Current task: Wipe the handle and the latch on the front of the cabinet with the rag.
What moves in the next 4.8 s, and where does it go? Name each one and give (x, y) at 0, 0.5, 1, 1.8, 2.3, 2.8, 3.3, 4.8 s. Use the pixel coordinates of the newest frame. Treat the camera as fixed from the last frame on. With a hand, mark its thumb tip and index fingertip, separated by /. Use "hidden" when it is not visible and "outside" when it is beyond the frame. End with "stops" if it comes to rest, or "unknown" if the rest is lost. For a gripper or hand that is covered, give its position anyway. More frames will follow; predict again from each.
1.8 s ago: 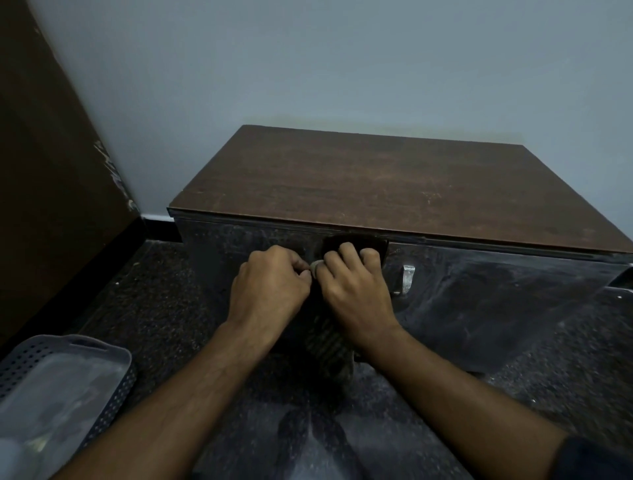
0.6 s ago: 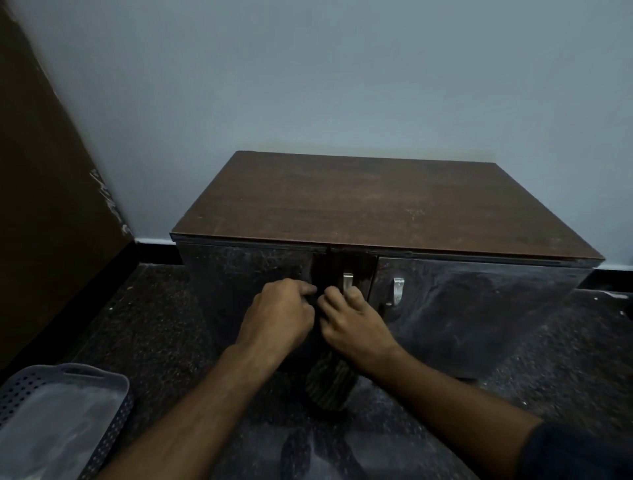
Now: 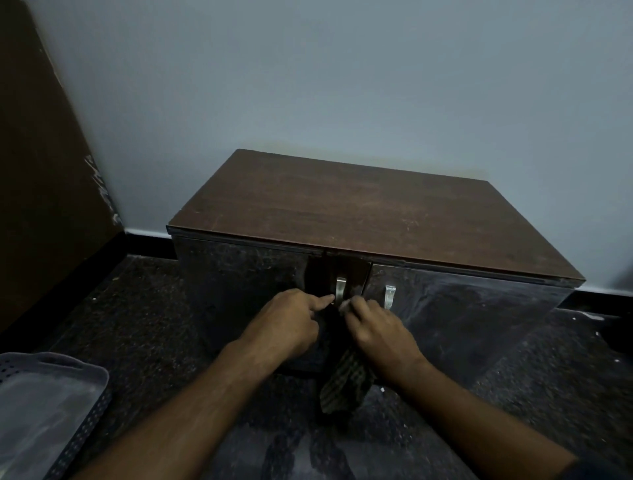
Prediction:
dark checked rag: (346, 378) (327, 376) (334, 374) (325, 358) (296, 368) (298, 398) (303, 371) (334, 357)
left hand: (308, 318)/(334, 289) (308, 315)/(334, 291) (299, 311)/(326, 288) (298, 316)/(321, 287) (291, 308)/(311, 277) (284, 307)/(309, 276) (304, 301)/(321, 285) (331, 273)/(328, 274)
right hand: (356, 320)/(352, 309) (355, 332)/(348, 322) (350, 326)/(345, 323) (342, 312)/(331, 302) (296, 344)/(322, 279) (272, 333)/(327, 285) (314, 307)/(310, 306) (344, 287)/(345, 293)

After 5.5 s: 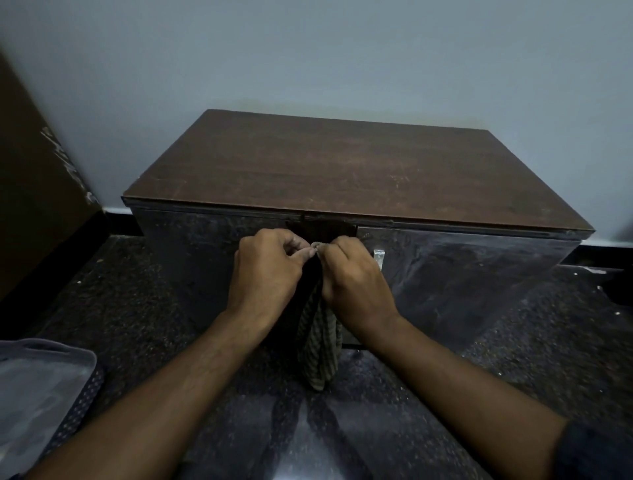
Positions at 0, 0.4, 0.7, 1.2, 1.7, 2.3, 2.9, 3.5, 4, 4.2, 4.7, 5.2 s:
left hand: (313, 247)/(310, 250) (315, 247)/(313, 250) (311, 255)/(309, 259) (311, 263)/(307, 266) (305, 263)/(304, 265) (309, 254)/(309, 259) (309, 256)/(309, 263) stops
right hand: (324, 253)/(325, 257) (324, 259)/(324, 261) (324, 270)/(323, 271) (320, 281)/(333, 290) (315, 279)/(325, 291) (335, 267)/(330, 260) (333, 268)/(336, 260) (330, 276)/(321, 273) (330, 269)/(312, 271) (330, 272)/(312, 272) (330, 275)/(312, 273) (342, 261)/(328, 261)

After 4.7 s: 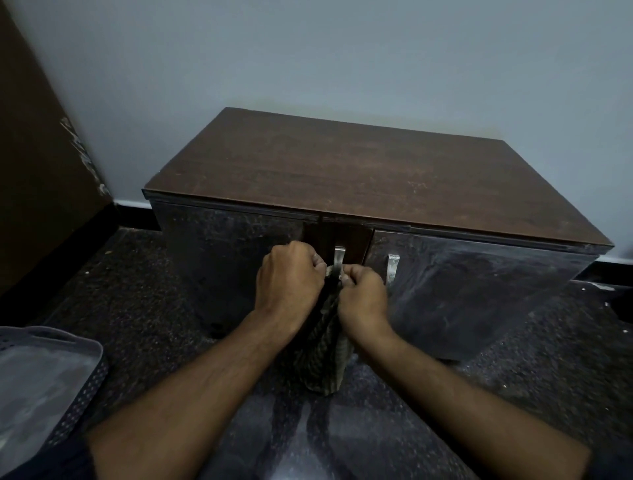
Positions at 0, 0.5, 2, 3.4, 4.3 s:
left hand: (321, 261)/(322, 270) (323, 259)/(323, 268) (321, 256)/(318, 272) (325, 261)/(330, 259) (329, 255)/(332, 255)
right hand: (343, 277)/(325, 274) (356, 264)/(342, 263) (334, 263)/(337, 259) (342, 263)/(341, 266) (331, 283)/(339, 289)

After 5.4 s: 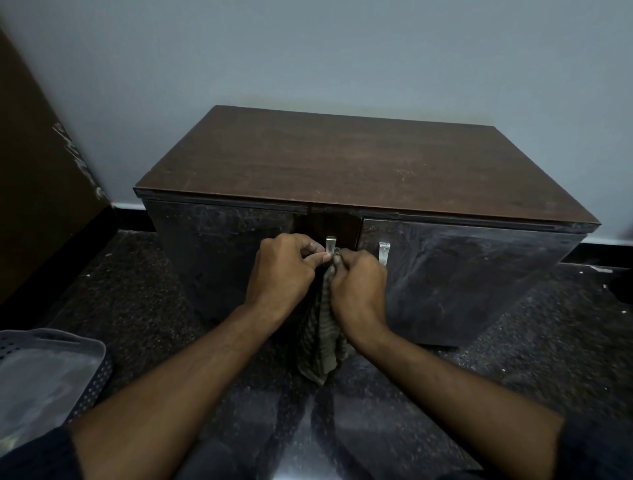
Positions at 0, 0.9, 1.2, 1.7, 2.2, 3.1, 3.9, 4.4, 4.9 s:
dark checked rag: (320, 325) (314, 321) (324, 323) (356, 309) (351, 306) (351, 326) (366, 324) (371, 316) (370, 317)
left hand: (329, 253)/(327, 253) (316, 241)/(320, 243) (339, 240)/(341, 236) (347, 227)/(346, 220) (338, 227)/(342, 224) (354, 240)/(357, 230) (368, 246)/(370, 240) (361, 248)/(363, 241) (363, 249)/(367, 240)
right hand: (339, 258)/(330, 272) (325, 251)/(329, 256) (348, 255)/(354, 264) (365, 232)/(367, 237) (364, 233)/(366, 237) (362, 272)/(360, 266) (409, 248)/(418, 260) (398, 242)/(401, 249) (387, 241)/(391, 249)

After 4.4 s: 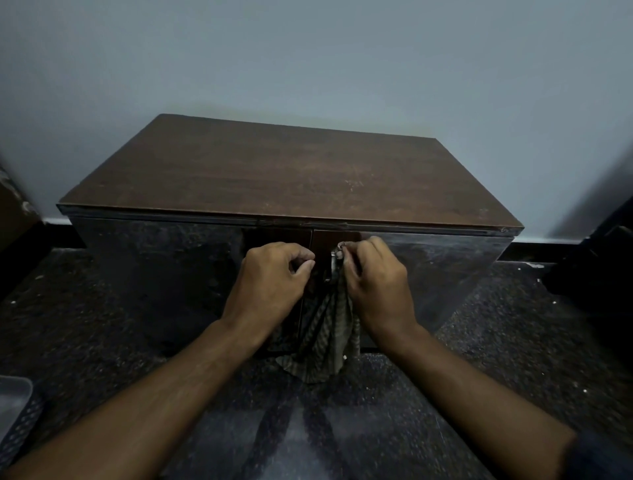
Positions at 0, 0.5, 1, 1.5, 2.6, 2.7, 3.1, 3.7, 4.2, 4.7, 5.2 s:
dark checked rag: (324, 327) (323, 328) (321, 339) (318, 338) (318, 339) (319, 338) (325, 339) (313, 344) (309, 337) (307, 339) (312, 342)
left hand: (312, 259)/(314, 252) (314, 260)/(318, 250) (311, 278)/(327, 261) (310, 276)/(324, 254) (310, 273)/(326, 249) (310, 274)/(327, 251) (299, 273)/(314, 260) (291, 272)/(303, 263) (293, 270)/(307, 260) (289, 275)/(303, 266) (285, 280)/(300, 273)
right hand: (348, 251)/(351, 258) (337, 251)/(342, 258) (333, 273)/(341, 285) (332, 278)/(344, 290) (342, 281)/(344, 290) (344, 275)/(345, 285) (346, 275)/(348, 287) (314, 287)/(317, 298) (328, 271)/(330, 277) (321, 283)/(322, 281) (341, 294)/(346, 297)

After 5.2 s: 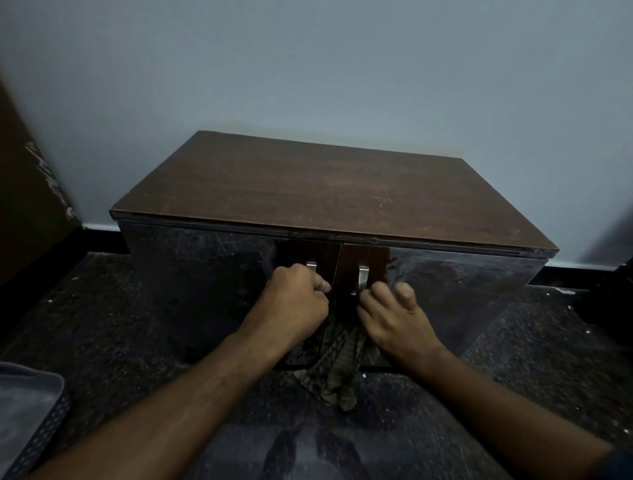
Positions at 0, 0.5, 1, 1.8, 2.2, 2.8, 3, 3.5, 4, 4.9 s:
dark checked rag: (337, 356) (349, 341) (348, 337) (350, 342) (350, 346) (347, 349) (345, 349) (337, 359) (351, 336) (345, 360)
left hand: (313, 292)/(328, 286) (332, 293)/(341, 274) (346, 298)/(360, 277) (346, 298)/(364, 285) (342, 300)/(354, 278) (346, 292)/(358, 276) (348, 295)/(358, 279) (343, 297)/(355, 279) (345, 292)/(359, 279) (329, 286)/(338, 273)
right hand: (368, 309)/(373, 312) (377, 274)/(378, 273) (371, 283)/(376, 262) (376, 277)/(372, 266) (377, 288)/(376, 282) (366, 297)/(365, 285) (365, 299)/(367, 293) (349, 311)/(353, 309) (371, 278)/(370, 274) (343, 294)/(345, 290)

